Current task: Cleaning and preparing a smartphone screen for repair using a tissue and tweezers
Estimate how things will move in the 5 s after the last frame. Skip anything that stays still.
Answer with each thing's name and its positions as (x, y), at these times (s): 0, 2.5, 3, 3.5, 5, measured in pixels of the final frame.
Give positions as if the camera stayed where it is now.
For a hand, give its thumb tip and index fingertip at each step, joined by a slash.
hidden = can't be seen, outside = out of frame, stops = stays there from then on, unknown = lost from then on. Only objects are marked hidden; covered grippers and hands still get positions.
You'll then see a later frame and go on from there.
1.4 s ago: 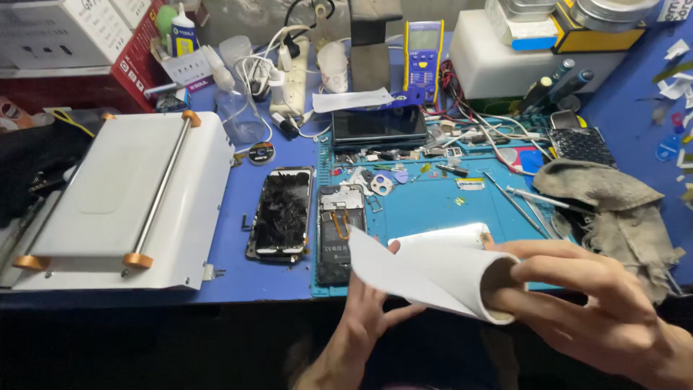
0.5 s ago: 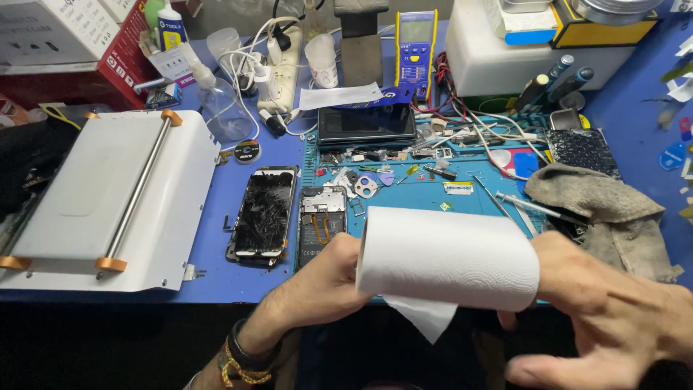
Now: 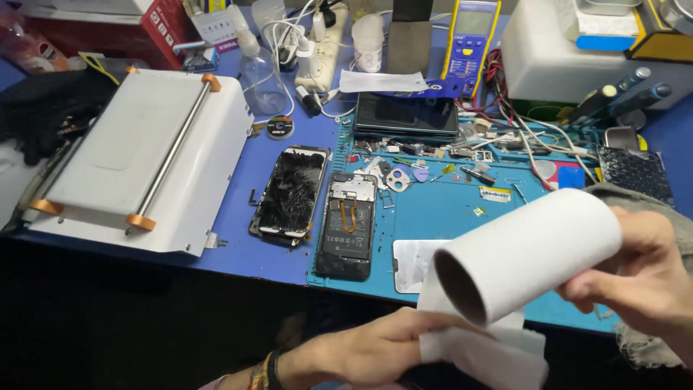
white tissue paper roll: (528, 256) (221, 45) (221, 45) (221, 45) hidden
white tissue sheet: (482, 347) hidden hidden (435, 374) (435, 388)

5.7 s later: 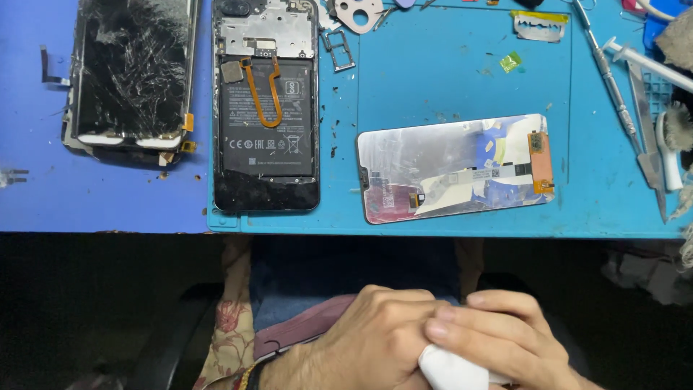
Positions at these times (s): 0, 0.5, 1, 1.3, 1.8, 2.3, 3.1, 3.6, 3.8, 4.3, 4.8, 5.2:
white tissue sheet: (455, 370) (644, 196) (654, 196) (655, 199) (669, 196) (653, 199) (467, 131) (482, 145) (473, 142) (462, 141) (455, 143) (479, 126)
silver-backed phone display panel: (455, 169) (457, 166) (443, 170) (435, 175) (455, 163) (456, 158) (442, 150) (452, 156) (451, 156) (445, 156) (438, 160) (448, 160)
left hand: (457, 353)/(429, 348) (503, 155)/(525, 134) (512, 144)/(530, 98) (512, 191)/(496, 157) (525, 194)/(556, 181) (488, 234)/(498, 193) (442, 192)/(455, 163) (439, 189)/(454, 165) (437, 196)/(456, 168) (444, 199)/(461, 176) (450, 200)/(465, 178) (453, 187)/(466, 172)
right hand: (476, 380)/(445, 326) (656, 199)/(632, 201) outside/(638, 207) (680, 192)/(673, 191) (686, 187)/(672, 191) (654, 217)/(636, 189) (482, 183)/(458, 140) (503, 201)/(458, 152) (500, 210)/(456, 152) (495, 197)/(458, 157) (483, 195)/(458, 158) (485, 170)/(466, 147)

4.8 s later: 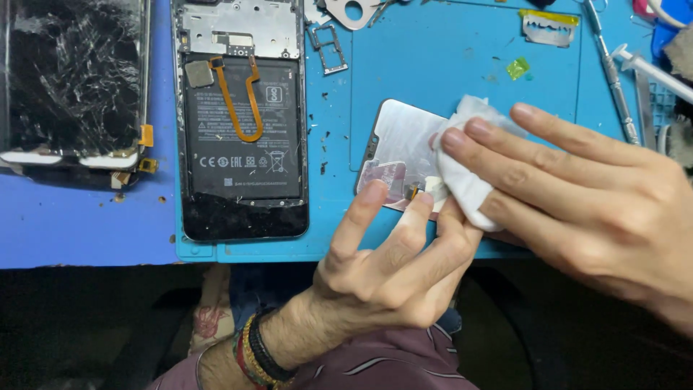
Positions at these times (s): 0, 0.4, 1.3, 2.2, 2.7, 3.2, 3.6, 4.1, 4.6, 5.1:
white tissue sheet: (468, 160) (496, 143) (449, 126) (478, 138) (414, 130) (437, 135) (396, 133) (387, 121) (396, 126) (399, 151)
silver-backed phone display panel: (439, 168) (449, 171) (429, 169) (441, 174) (398, 171) (399, 163) (376, 176) (367, 184) (370, 180) (384, 170)
left hand: (464, 229)/(478, 201) (471, 218)/(481, 196) (464, 232)/(468, 210) (470, 241)/(478, 211) (457, 248)/(461, 228) (449, 252)/(459, 227) (444, 251)/(458, 227) (444, 252)/(457, 227) (449, 255)/(464, 230) (449, 280)/(466, 235)
right hand: (500, 223)/(470, 177) (502, 194)/(478, 164) (469, 186)/(466, 170) (480, 188)/(484, 170) (436, 190)/(414, 151) (447, 191)/(436, 168) (428, 200)/(412, 173) (415, 183)/(418, 179) (424, 192)/(409, 167) (412, 203)/(405, 174)

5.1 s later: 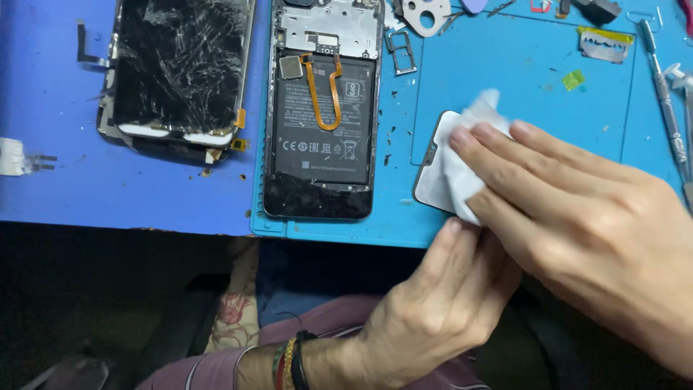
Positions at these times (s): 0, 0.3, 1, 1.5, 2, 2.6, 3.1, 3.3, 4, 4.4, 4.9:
white tissue sheet: (466, 154) (460, 149) (469, 166) (450, 174) (445, 179) (452, 187) (462, 187) (467, 189) (461, 139) (455, 166) (635, 206)
silver-backed phone display panel: (442, 171) (437, 176) (446, 169) (435, 168) (509, 164) (517, 163) (526, 164) (530, 167) (443, 183) (489, 155) (541, 197)
left hand: (502, 275)/(517, 236) (508, 280)/(521, 234) (512, 278)/(519, 240) (503, 275)/(503, 252) (505, 272)/(503, 251) (504, 273)/(502, 259) (510, 275)/(508, 251) (511, 273)/(504, 254) (514, 277)/(518, 238) (514, 272)/(513, 246) (519, 317)/(517, 288)
right hand: (477, 200)/(468, 175) (473, 195)/(456, 159) (484, 218)/(468, 191) (474, 227)/(449, 192) (475, 230)/(437, 192) (473, 237)/(453, 211) (484, 235)/(459, 200) (490, 233)/(467, 206) (484, 208)/(469, 181) (492, 211)/(474, 194) (666, 238)/(620, 183)

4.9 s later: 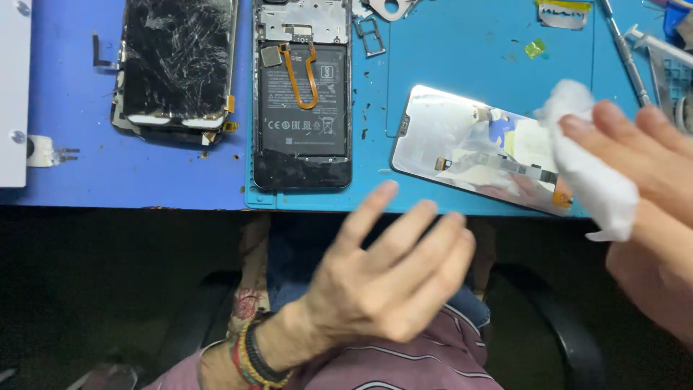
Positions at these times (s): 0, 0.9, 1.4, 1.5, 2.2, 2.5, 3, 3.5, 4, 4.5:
white tissue sheet: (587, 160) (479, 179) (482, 187) (495, 197) (504, 201) (534, 232) (568, 169) (531, 142) (526, 134) (660, 154)
silver-backed phone display panel: (482, 149) (485, 138) (498, 144) (499, 146) (514, 145) (514, 142) (509, 147) (499, 141) (494, 141) (510, 145)
left hand: (468, 257)/(471, 236) (430, 212)/(422, 169) (434, 214)/(429, 170) (436, 215)/(430, 168) (447, 218)/(440, 168) (450, 217)/(441, 167) (447, 221)/(437, 171) (445, 216)/(434, 170) (449, 220)/(434, 173) (475, 232)/(458, 180)
right hand: (619, 187)/(571, 140) (484, 227)/(470, 194) (491, 234)/(477, 201) (502, 234)/(492, 210) (509, 242)/(506, 218) (604, 225)/(604, 221) (616, 221)/(559, 186) (538, 191)/(533, 178) (533, 179)/(533, 161) (659, 212)/(630, 186)

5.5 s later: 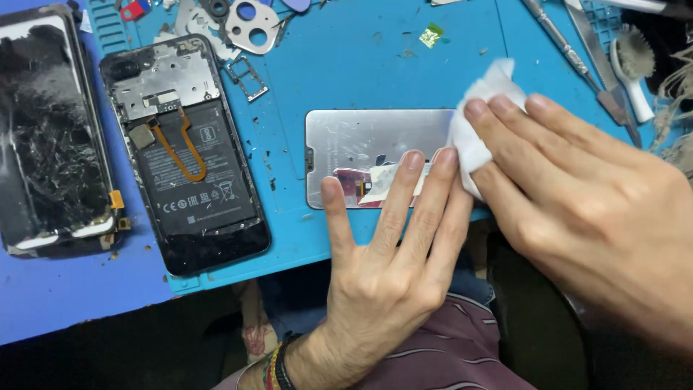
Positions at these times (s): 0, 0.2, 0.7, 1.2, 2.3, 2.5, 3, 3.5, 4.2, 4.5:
white tissue sheet: (479, 125) (477, 129) (457, 100) (385, 114) (312, 139) (305, 124) (358, 111) (439, 122) (536, 62) (553, 123)
silver-backed phone display panel: (412, 158) (404, 154) (395, 158) (373, 165) (405, 143) (407, 143) (362, 164) (395, 164) (414, 161) (415, 161)
left hand: (459, 213)/(465, 171) (453, 211)/(461, 169) (448, 221)/(456, 177) (439, 226)/(449, 196) (423, 243)/(432, 246) (423, 241)/(435, 241) (425, 230)/(431, 237) (441, 233)/(459, 185) (464, 237)/(470, 175) (468, 234)/(475, 174)
right hand: (492, 159)/(474, 138) (493, 177)/(468, 148) (481, 167)/(466, 138) (437, 175)/(395, 136) (368, 195)/(336, 179) (356, 192)/(332, 176) (409, 175)/(384, 163) (504, 170)/(443, 151) (584, 102)/(549, 99) (605, 166)/(542, 126)

